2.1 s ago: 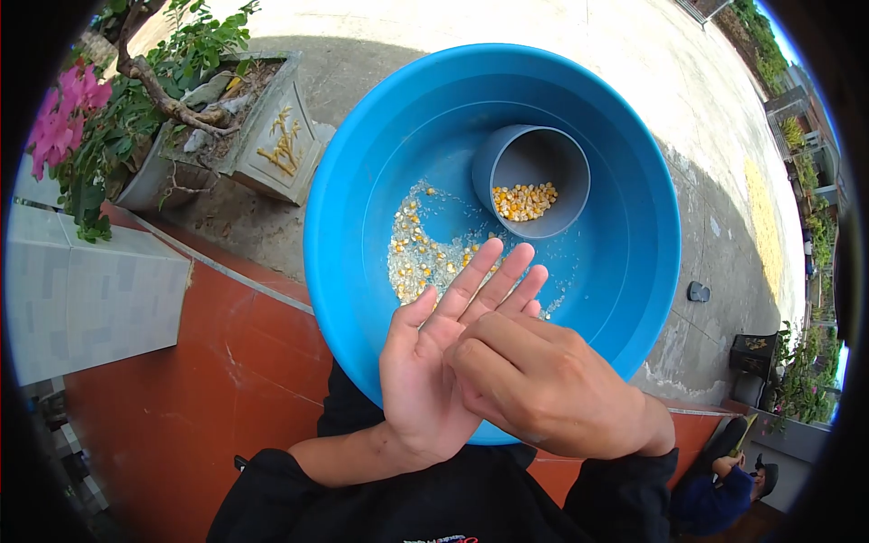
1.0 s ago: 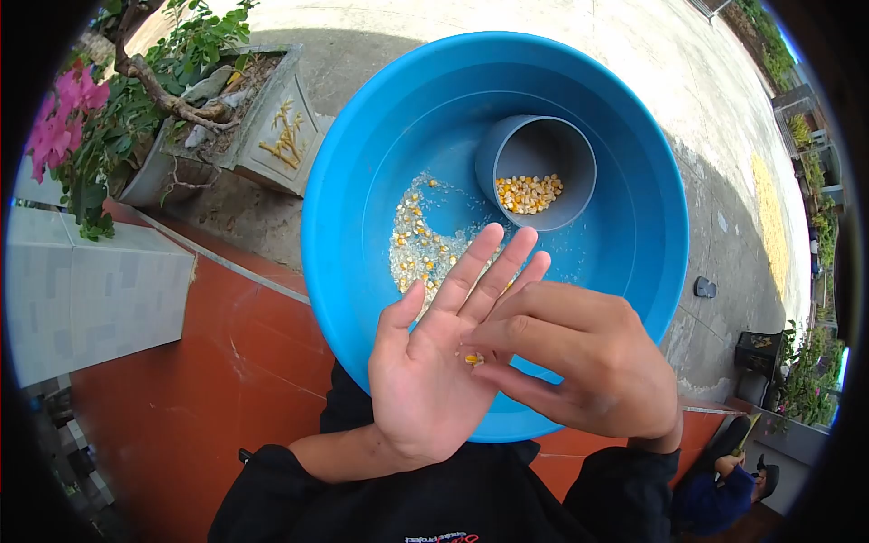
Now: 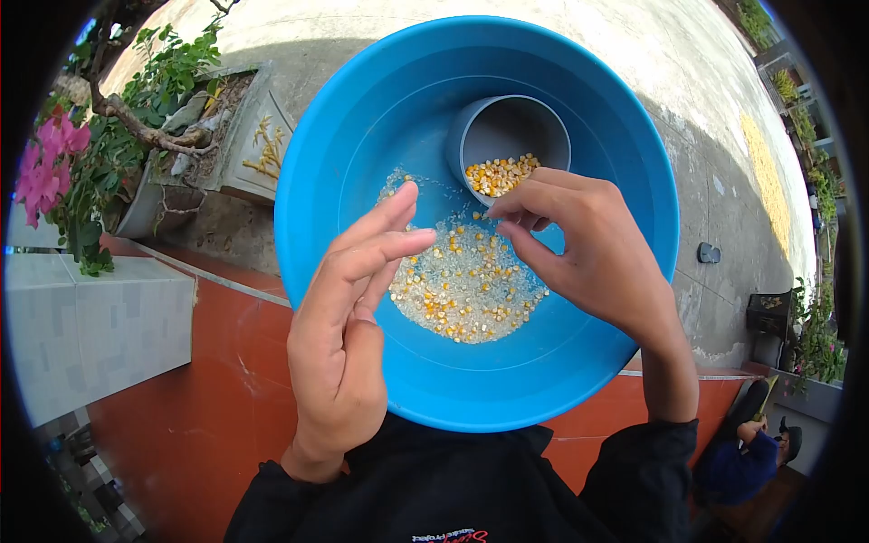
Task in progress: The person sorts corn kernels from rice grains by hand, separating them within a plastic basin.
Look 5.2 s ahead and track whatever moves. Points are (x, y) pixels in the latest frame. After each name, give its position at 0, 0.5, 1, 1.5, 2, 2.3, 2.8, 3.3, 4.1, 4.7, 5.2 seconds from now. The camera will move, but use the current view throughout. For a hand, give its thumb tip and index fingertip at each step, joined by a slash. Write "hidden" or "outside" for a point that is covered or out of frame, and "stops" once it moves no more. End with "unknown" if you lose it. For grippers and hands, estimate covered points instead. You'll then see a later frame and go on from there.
handful of corn kernels and rice: hidden hidden (458, 327) (470, 312) (474, 309) (472, 314) (473, 305) (470, 311) (478, 303) (473, 298) (467, 303)
left hand: (389, 310)/(412, 224) (393, 347)/(356, 210) (343, 275)/(391, 211) (415, 295)/(472, 266) (412, 293)/(474, 266) (411, 293)/(477, 267) (417, 287)/(477, 256) (413, 291)/(481, 266) (423, 290)/(483, 256) (418, 281)/(479, 252) (408, 288)/(475, 253)
right hand: (512, 234)/(506, 217) (455, 315)/(448, 299) (467, 334)/(461, 328) (513, 316)/(489, 299) (520, 305)/(502, 288) (505, 305)/(501, 291) (523, 239)/(510, 219) (489, 318)/(472, 301) (544, 161)/(545, 148) (532, 175)/(525, 158) (510, 331)/(497, 302)

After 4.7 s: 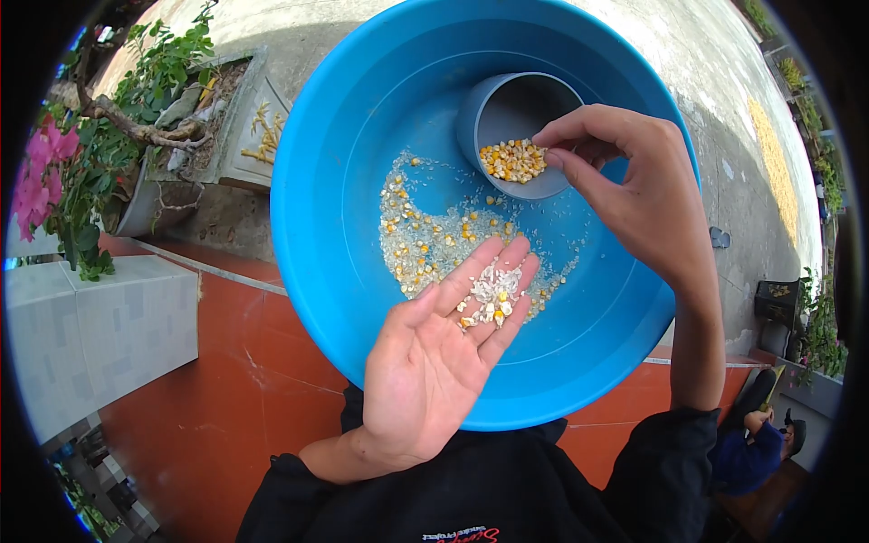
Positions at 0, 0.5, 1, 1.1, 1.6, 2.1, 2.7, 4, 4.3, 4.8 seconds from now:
handful of corn kernels and rice: (493, 295) (487, 300) (487, 300) (486, 300) (480, 301) (479, 297) (478, 299) (474, 325) (481, 300) (496, 303)
left hand: (433, 279)/(498, 242) (422, 286)/(494, 244) (422, 290)/(496, 242) stops
right hand: (556, 158)/(548, 140) (533, 330)/(521, 300) (517, 341)/(508, 313) (520, 343)/(508, 318) (531, 317)/(529, 304) (576, 148)/(579, 132) (516, 324)/(514, 306) (494, 346)/(478, 317) (498, 344)/(492, 322) (536, 268)/(553, 256)

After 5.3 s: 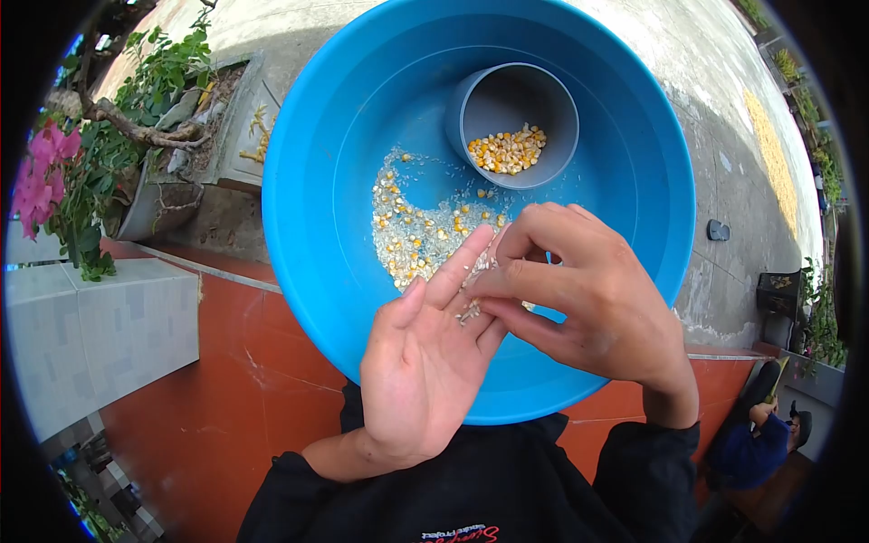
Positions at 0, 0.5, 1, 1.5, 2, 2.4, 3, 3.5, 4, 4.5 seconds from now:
handful of corn kernels and rice: hidden hidden hidden hidden (462, 322) (484, 304) (482, 297) (478, 298) (471, 293) (458, 289)
left hand: (413, 272)/(486, 236) (415, 274)/(485, 234) (470, 355)/(504, 267) (386, 315)/(435, 254) (396, 344)/(388, 203) (396, 284)/(499, 245) (409, 278)/(488, 245) (393, 274)/(484, 245) (399, 281)/(480, 239) (387, 277)/(459, 230)
right hand: (504, 306)/(488, 291) (529, 266)/(533, 252) (559, 191)/(558, 181) (498, 304)/(477, 289) (471, 327)/(459, 321) (500, 319)/(468, 304) (558, 270)/(523, 264) (540, 284)/(531, 269) (537, 248)/(521, 230) (538, 234)/(532, 215)

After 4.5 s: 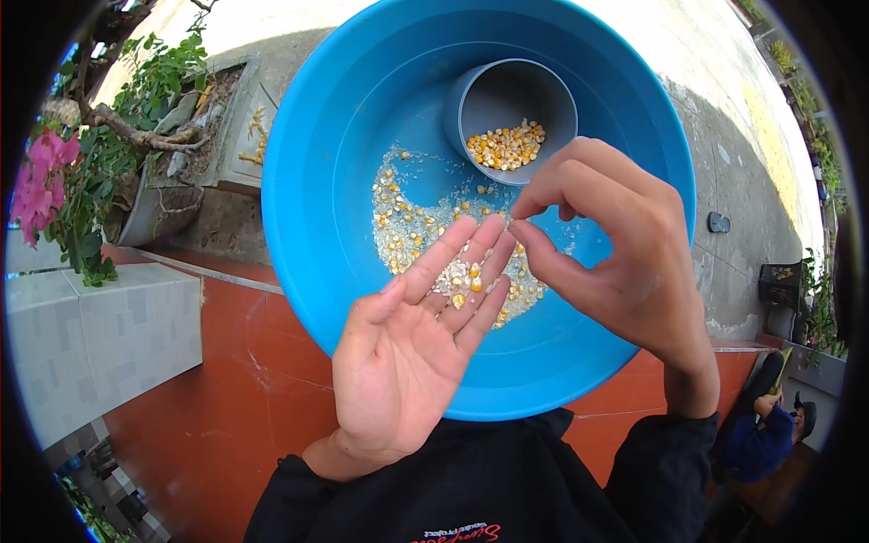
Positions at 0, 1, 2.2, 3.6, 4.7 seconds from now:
handful of corn kernels and rice: (462, 281) (471, 281) (462, 278) (463, 281) (408, 288)
left hand: (390, 270)/(461, 223) (404, 262)/(465, 233) (404, 273)/(472, 221) (405, 274)/(473, 224) (400, 344)/(423, 204)
right hand: (540, 225)/(534, 205) (519, 252)/(518, 241) (531, 244)/(541, 222) (509, 283)/(489, 264) (539, 280)/(528, 270)

